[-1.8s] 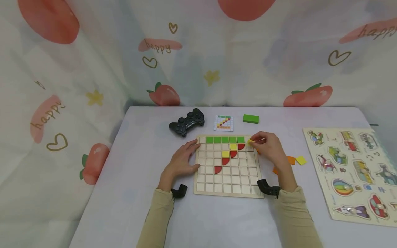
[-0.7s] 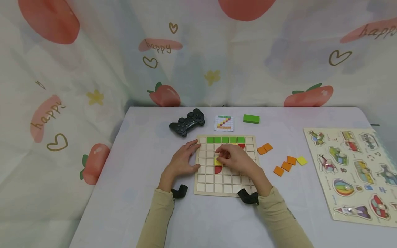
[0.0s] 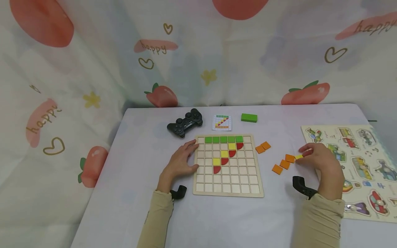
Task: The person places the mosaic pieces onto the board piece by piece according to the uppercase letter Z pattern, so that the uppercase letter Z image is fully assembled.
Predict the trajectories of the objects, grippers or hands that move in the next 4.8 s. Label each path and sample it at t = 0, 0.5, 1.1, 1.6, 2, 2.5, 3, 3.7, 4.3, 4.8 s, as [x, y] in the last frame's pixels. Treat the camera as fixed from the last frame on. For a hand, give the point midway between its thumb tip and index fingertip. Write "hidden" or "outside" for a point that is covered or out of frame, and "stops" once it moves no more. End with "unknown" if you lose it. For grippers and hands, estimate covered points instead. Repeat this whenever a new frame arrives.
yellow square tile: [299, 158] [285, 148] [213, 166] [208, 170] stops
orange square tile: [266, 145] [266, 145] [266, 145] [266, 145] [266, 145] [266, 146] [265, 145] [211, 172] [208, 178] [208, 178]
right hand: [303, 155] [283, 147] [219, 166] [214, 169] [227, 155] [272, 144] [268, 145] [215, 170] [212, 173] [256, 146]

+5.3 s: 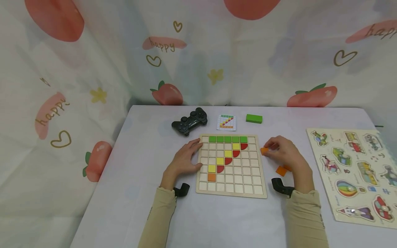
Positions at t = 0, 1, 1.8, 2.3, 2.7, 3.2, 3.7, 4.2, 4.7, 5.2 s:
orange square tile: [264, 150] [220, 177] stops
orange square tile: [293, 160] [293, 160] [293, 159] [292, 159] [288, 158] [269, 154] [231, 173] [230, 178] stops
right hand: [270, 151] [228, 175] [267, 154] [296, 157] [293, 158] [274, 155] [239, 171] [237, 172] [283, 166] [298, 168]

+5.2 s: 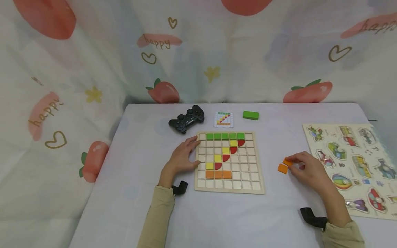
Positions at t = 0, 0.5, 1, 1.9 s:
orange square tile: [288, 163] [245, 173] [236, 174] [237, 176]
right hand: [295, 164] [253, 172] [240, 175] unknown

